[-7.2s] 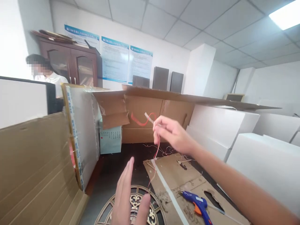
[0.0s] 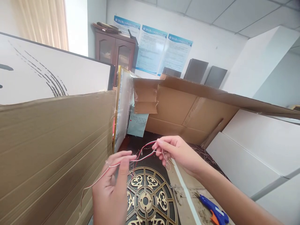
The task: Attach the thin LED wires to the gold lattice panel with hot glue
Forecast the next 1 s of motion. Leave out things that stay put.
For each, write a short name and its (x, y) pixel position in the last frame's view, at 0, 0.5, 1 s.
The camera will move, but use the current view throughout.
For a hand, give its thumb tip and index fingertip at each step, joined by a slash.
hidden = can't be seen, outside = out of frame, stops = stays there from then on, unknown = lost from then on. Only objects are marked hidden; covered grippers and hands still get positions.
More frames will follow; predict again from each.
thin red and white LED wire: (144, 154) (139, 163) (119, 218)
left hand: (128, 158)/(133, 160) (101, 181)/(109, 183) (98, 206)/(95, 215)
right hand: (155, 139)/(152, 150) (166, 132)/(162, 141) (147, 194)/(140, 195)

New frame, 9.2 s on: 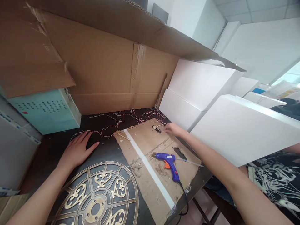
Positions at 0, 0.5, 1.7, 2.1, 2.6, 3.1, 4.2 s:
thin red and white LED wire: hidden hidden (156, 117) (156, 117) (156, 117) (144, 116) (146, 102)
right hand: (162, 132)/(164, 131) (165, 132)/(166, 132) (139, 121)/(140, 122) (139, 121)/(140, 121) (139, 119)/(140, 120) (139, 112)/(141, 112) (148, 97)/(152, 99)

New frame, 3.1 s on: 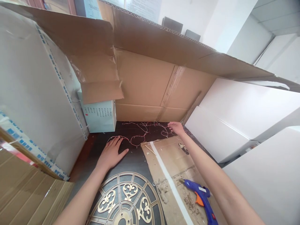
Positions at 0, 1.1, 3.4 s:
thin red and white LED wire: (172, 130) (181, 118) (123, 190)
right hand: (167, 124)/(167, 125) (183, 113)/(187, 115) (131, 131)/(138, 131)

